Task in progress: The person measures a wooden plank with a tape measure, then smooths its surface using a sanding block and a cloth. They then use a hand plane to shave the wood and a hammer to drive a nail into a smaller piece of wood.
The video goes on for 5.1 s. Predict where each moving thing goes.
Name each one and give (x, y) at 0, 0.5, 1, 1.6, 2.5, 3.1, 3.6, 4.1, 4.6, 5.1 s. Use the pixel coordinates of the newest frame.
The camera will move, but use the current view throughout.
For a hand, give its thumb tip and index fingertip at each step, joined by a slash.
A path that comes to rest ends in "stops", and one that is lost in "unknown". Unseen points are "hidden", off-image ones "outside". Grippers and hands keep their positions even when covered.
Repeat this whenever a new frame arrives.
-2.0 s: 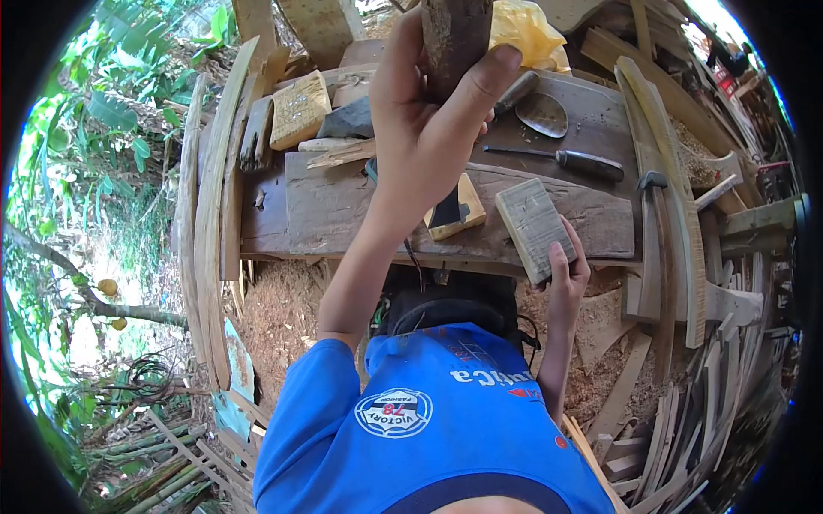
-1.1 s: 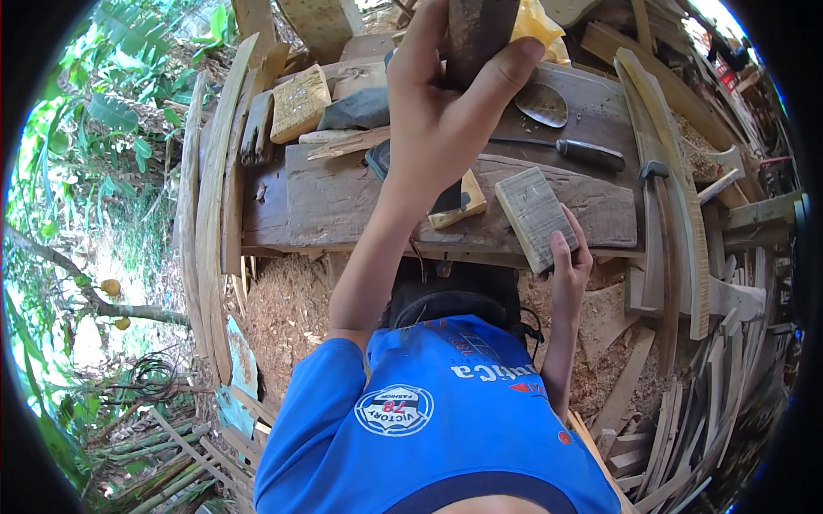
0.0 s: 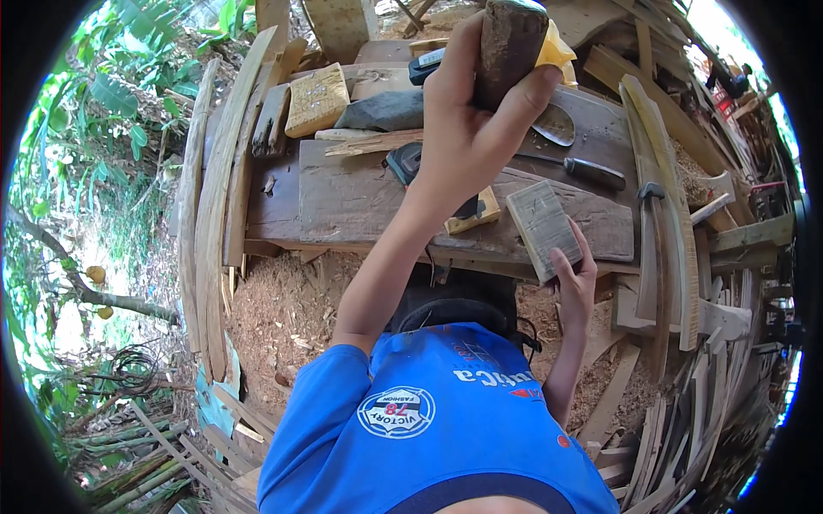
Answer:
large wooden-handled chisel: (504, 71) (495, 67) (514, 80) (522, 78) (554, 83) (545, 48) (557, 134) (642, 257) (631, 235) (637, 283)
grey rectangular wood block: (544, 230) (543, 224) hidden hidden hidden (595, 212) (586, 202) stops
small wood block marked 4: (475, 211) (475, 211) (475, 211) (475, 211) (475, 211) (475, 211) (475, 211) (482, 192) (484, 191) (471, 211)
left hand: (545, 74)/(517, 50) (543, 84)/(512, 35) (550, 99)/(525, 56) (539, 104)/(529, 64) (568, 111)/(552, 90) (578, 92)/(561, 55) (474, 179)/(461, 94) (466, 229)/(469, 167) (475, 231)/(463, 171) (451, 234)/(463, 191)

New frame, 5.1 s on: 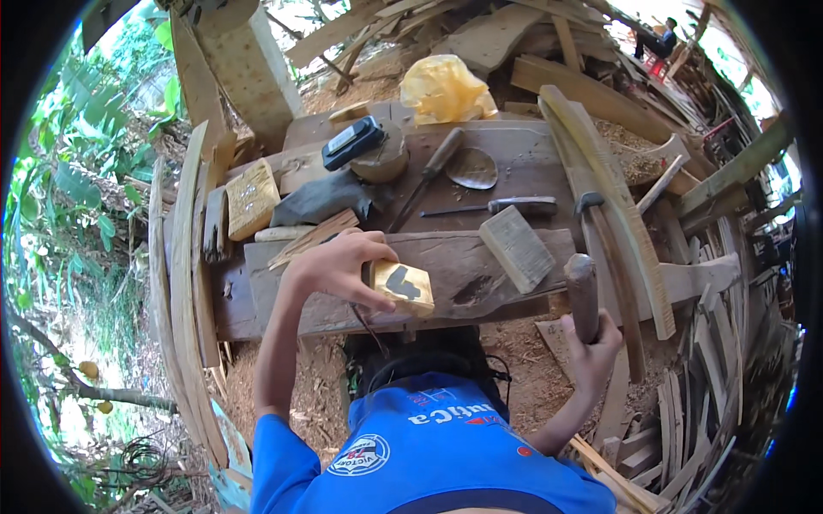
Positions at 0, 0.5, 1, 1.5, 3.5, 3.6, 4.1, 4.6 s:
large wooden-handled chisel: (584, 308) (593, 308) (575, 230) (548, 205) stops
grey rectangular wood block: (517, 248) (517, 248) (517, 248) (505, 237) (498, 176) stops
small wood block marked 4: (401, 287) (433, 92) hidden hidden hidden hidden hidden hidden
orange and black tape measure: (335, 252) (335, 252) (353, 258) (339, 257) (361, 301) (358, 302) (460, 350) (554, 368)
long light wooden plank: (184, 289) (184, 289) (184, 289) (184, 289) (180, 258) (178, 264) (213, 211) (438, 286)
left hand: (389, 311)/(395, 264) (447, 117)/(422, 83) (368, 267)/(359, 231) (370, 271)/(337, 222) (219, 320)/(191, 306) (218, 337)/(196, 324) (182, 449)/(167, 426) (259, 354)/(257, 336)
right hand: (568, 317)/(580, 323) (573, 326)/(581, 327) (571, 253)/(586, 236) (515, 241)/(525, 218) (374, 306)/(358, 275) (373, 307)/(358, 277) (500, 335)/(445, 318) (583, 358)/(564, 319)

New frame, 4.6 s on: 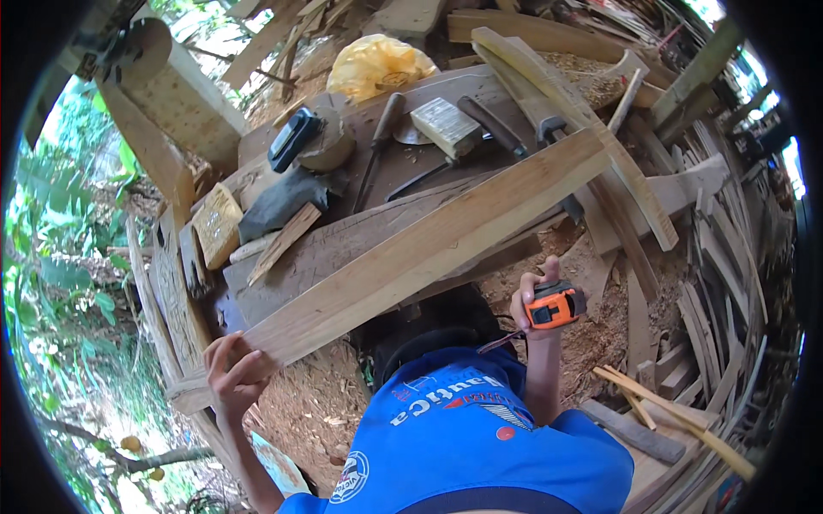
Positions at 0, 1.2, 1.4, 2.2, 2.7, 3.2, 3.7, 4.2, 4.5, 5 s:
orange and black tape measure: (554, 306) (395, 314) (378, 330) (379, 338) (389, 330) (397, 335) (414, 305) (596, 168) (609, 145) (607, 159)
long light wooden plank: (418, 254) (384, 265) stops
left hand: (266, 373)/(257, 356) (358, 334)/(347, 307) (350, 335)/(352, 334) (357, 344)/(357, 340) (369, 337)/(363, 327) (381, 353)/(369, 346) (314, 364)/(302, 361) (174, 376)/(176, 372) stops
right hand: (586, 287)/(553, 252) (392, 353)/(371, 295) (383, 351)/(355, 311) (394, 349)/(359, 322) (387, 349)/(375, 307) (390, 356)/(382, 316) (422, 300)/(423, 270) (616, 145)/(615, 128) (610, 145)/(612, 125) (607, 164)/(607, 142)

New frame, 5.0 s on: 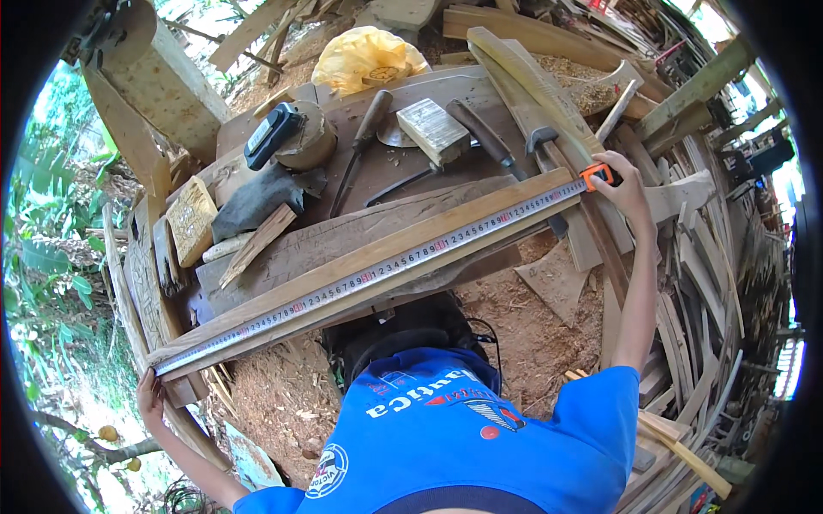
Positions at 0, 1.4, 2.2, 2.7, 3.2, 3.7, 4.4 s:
orange and black tape measure: (597, 176) (591, 177) (414, 360) (413, 327) (403, 315) (404, 319) (372, 201)
long light wooden plank: (379, 263) (379, 263) (379, 263) (379, 263) (360, 275) stops
left hand: (148, 368)/(150, 364) (143, 369)/(145, 368) (302, 180)/(306, 170) (380, 251)/(374, 241) (380, 259)/(372, 246) (356, 238)/(353, 231) (355, 242)/(351, 231)
right hand: (595, 178)/(597, 156) (596, 169)/(597, 144) (414, 392)/(397, 354) (400, 354)/(393, 325) (383, 350)/(389, 302) (392, 352)/(392, 310) (402, 273)/(406, 246)

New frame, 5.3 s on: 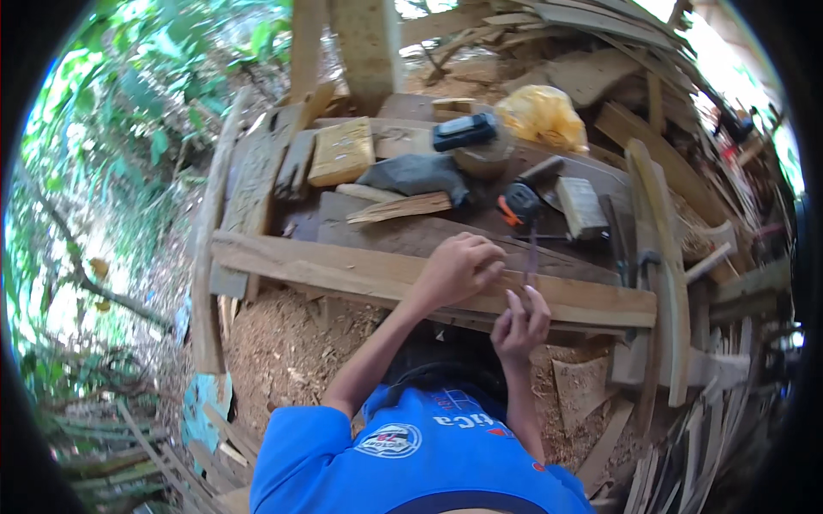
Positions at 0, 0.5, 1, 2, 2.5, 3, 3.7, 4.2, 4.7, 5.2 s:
long light wooden plank: (431, 280) (431, 280) (431, 280) (450, 289) (459, 292) (466, 286) (446, 285) (449, 293) stops
left hand: (498, 268)/(499, 258) (545, 205)/(542, 200) (545, 219)/(554, 212) (529, 308)/(531, 260) (523, 297)/(523, 271) (521, 278)/(524, 272) (567, 319)/(577, 282) (371, 271)/(354, 231) (509, 322)/(513, 273) (511, 311)/(510, 265)
right hand: (510, 309)/(512, 291) (501, 307)/(504, 292) (503, 309)/(515, 293) (603, 320)/(611, 296) (615, 319)/(619, 298) (640, 313)/(649, 300) (565, 328)/(565, 303) (615, 306)/(624, 281) stops

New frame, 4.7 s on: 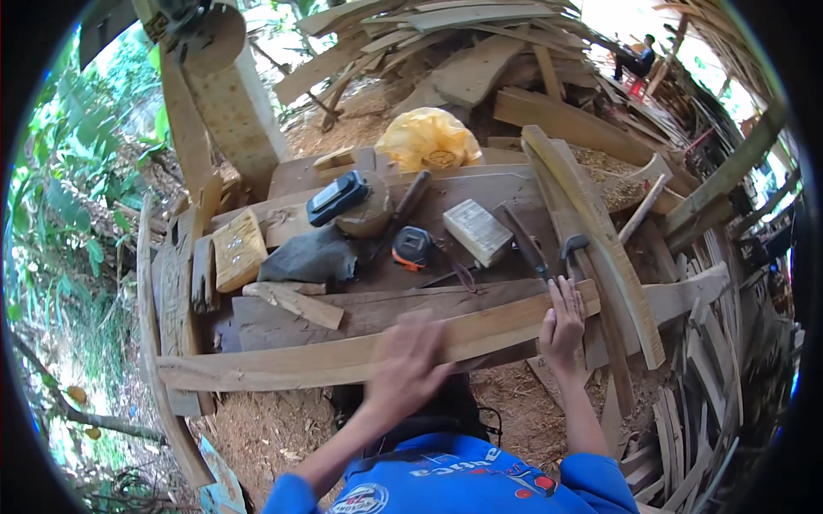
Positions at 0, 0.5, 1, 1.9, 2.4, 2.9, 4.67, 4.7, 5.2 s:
long light wooden plank: (386, 351) (381, 355) (370, 359) (362, 356) (356, 353) (367, 346) (339, 342) stops
left hand: (441, 367)/(427, 321) (439, 358)/(422, 315) (236, 354)/(212, 335) (323, 351)/(292, 322) (169, 357)/(152, 350) (305, 355)/(270, 326) (243, 355)/(218, 335) (219, 360)/(195, 345) (456, 363)/(431, 317)
right hand: (552, 312)/(555, 281) (548, 311)/(551, 282) (554, 311)/(556, 279) (559, 307)/(560, 278) (555, 303)/(554, 274) (561, 306)/(560, 278) (568, 298)/(563, 277) stops

